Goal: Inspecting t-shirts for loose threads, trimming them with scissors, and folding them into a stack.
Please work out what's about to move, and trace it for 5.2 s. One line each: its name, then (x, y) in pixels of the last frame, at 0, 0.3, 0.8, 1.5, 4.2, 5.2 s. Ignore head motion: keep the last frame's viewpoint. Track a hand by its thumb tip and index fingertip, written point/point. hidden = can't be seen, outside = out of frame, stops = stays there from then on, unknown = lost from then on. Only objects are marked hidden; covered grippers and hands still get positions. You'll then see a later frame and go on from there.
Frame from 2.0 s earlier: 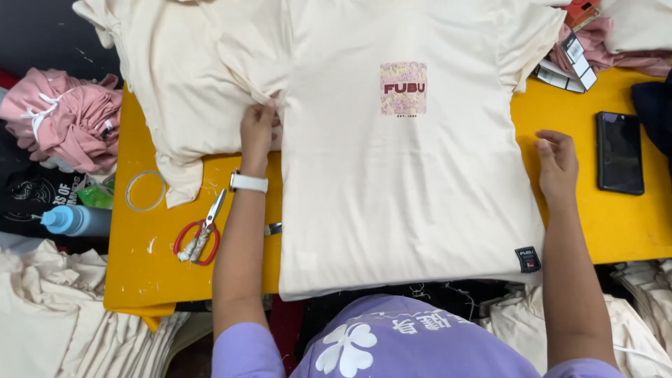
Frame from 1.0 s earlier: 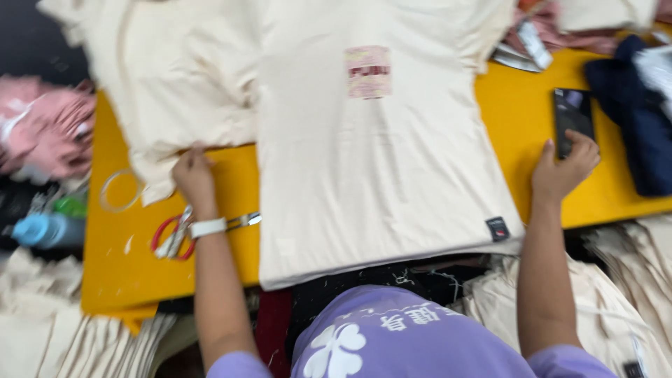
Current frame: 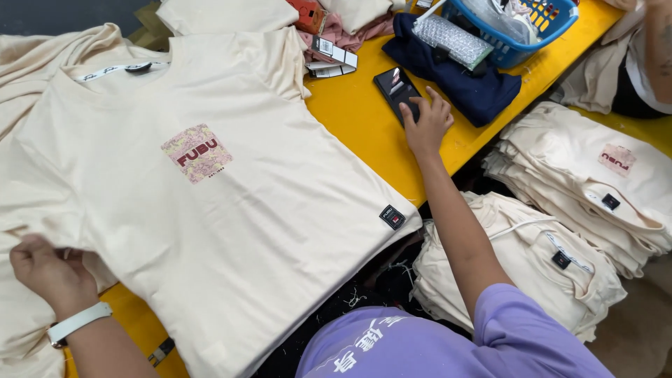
cream FUBU t-shirt: (210, 200) (208, 200) (215, 201) (249, 187) (251, 177) (214, 191)
left hand: (37, 237)/(40, 242) (111, 230)/(82, 242) (88, 233)/(62, 246) (26, 261)/(11, 263) unknown
right hand: (402, 104)/(409, 101) (433, 105)/(438, 96) (428, 106)/(429, 101) (352, 111)/(348, 112) outside (389, 128)/(390, 133)

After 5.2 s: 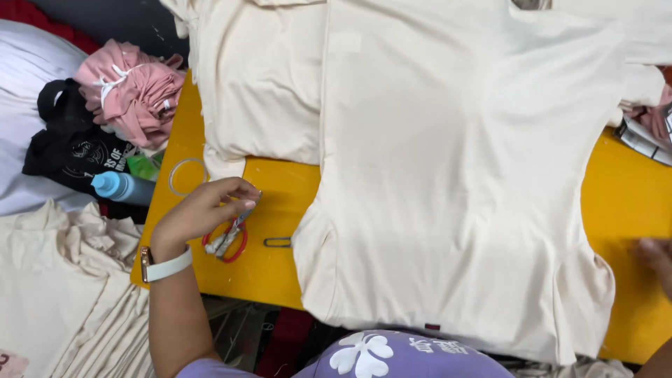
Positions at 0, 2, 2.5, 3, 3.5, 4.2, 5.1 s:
cream FUBU t-shirt: (457, 178) (476, 91) (268, 235) outside outside (60, 268) (60, 268)
left hand: (250, 195)/(258, 188) (313, 105)/(336, 98) outside outside outside outside outside/(530, 373)
right hand: (634, 249)/(626, 251) (628, 144)/(590, 131) unknown

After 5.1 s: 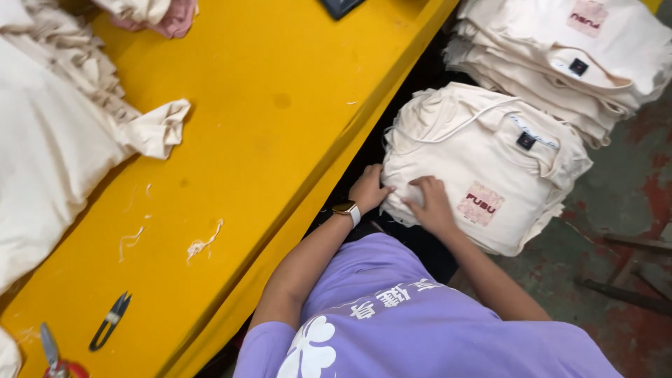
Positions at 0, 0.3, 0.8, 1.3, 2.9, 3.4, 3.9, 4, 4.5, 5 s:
cream FUBU t-shirt: (488, 168) (482, 154) (313, 203) (118, 181) (189, 210) (189, 210) (189, 210) (189, 210) (205, 195) (188, 203)
cream t-shirt: (47, 147) (47, 147) (47, 147) (47, 147) outside outside outside outside hidden hidden
left hand: (391, 187)/(384, 172) (411, 150)/(405, 153) outside outside outside outside outside outside (107, 233)/(111, 223) (83, 272)/(85, 261)
right hand: (404, 199)/(411, 182) (469, 205)/(489, 191) unknown

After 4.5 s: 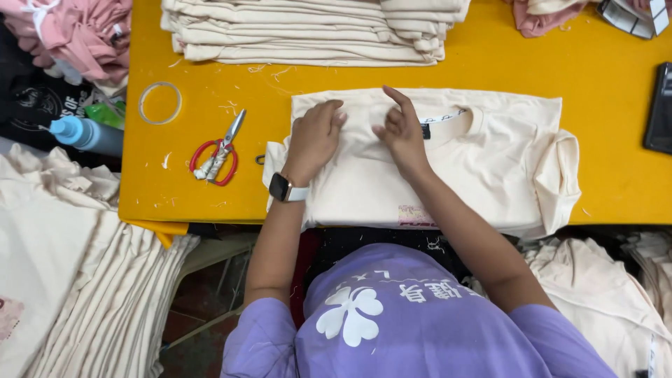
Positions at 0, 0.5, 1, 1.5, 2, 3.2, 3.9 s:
left hand: (342, 112)/(343, 106) (313, 124)/(320, 118) (341, 115)/(334, 104) (360, 203)/(362, 182) (372, 191)/(364, 175) (340, 147)/(345, 143) (339, 145)/(346, 143)
right hand: (377, 129)/(388, 90) (391, 150)/(418, 99) (465, 114)/(472, 91) (488, 180)/(520, 158) (485, 179)/(531, 157) (515, 154)/(511, 148) (505, 167)/(508, 154)

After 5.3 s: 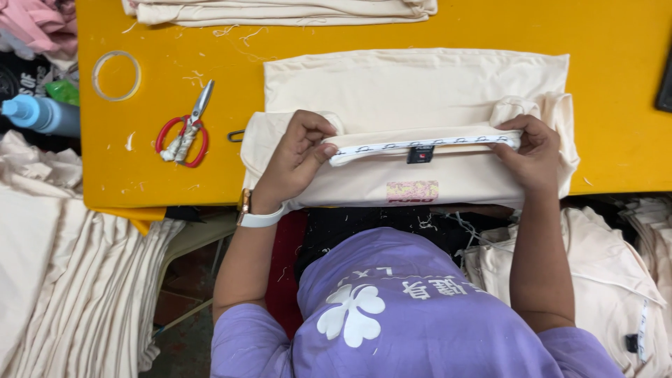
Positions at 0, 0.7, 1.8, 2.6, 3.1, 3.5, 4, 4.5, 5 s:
cream FUBU t-shirt: (412, 131) (411, 130) (437, 111) (410, 119) (406, 119) (409, 116) (408, 119) (398, 126) (403, 123)
left hand: (332, 146)/(328, 131) (323, 123)/(302, 104) (317, 8)/outside (454, 59)/(459, 55) (400, 105)/(399, 75) (398, 124)/(407, 110) (397, 106)/(402, 90) (369, 136)/(373, 115) (362, 142)/(360, 107)
right hand: (492, 142)/(502, 128) (490, 151)/(504, 140) outside (619, 67)/(646, 13) (490, 114)/(474, 82) (471, 119)/(466, 103) (452, 155)/(468, 156) (518, 163)/(505, 153) (540, 157)/(525, 143)

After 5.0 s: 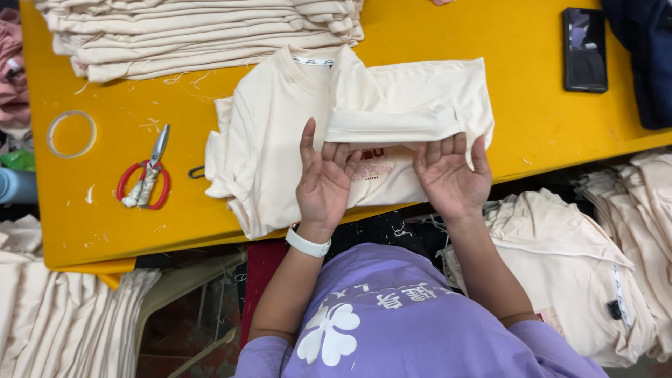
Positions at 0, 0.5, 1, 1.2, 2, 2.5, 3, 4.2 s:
cream FUBU t-shirt: (352, 131) (353, 140) (346, 137) (337, 134) (344, 134) stops
red-handled scissors: (148, 173) (148, 173) (148, 173) (149, 168) (337, 161) (364, 178) (369, 175) (364, 171)
left hand: (316, 153)/(310, 122) (341, 179)/(357, 161) (287, 172)/(290, 147) (160, 183)/(145, 175) (342, 188)/(336, 153) (355, 205)/(356, 172) (361, 205)/(362, 171) (365, 198)/(364, 172)
right hand: (480, 143)/(463, 132) (486, 143)/(469, 146) (496, 134)/(488, 92) (433, 147)/(463, 75) (414, 135)/(434, 118) (405, 148)/(418, 115) (403, 149)/(420, 115) (393, 149)/(413, 112)

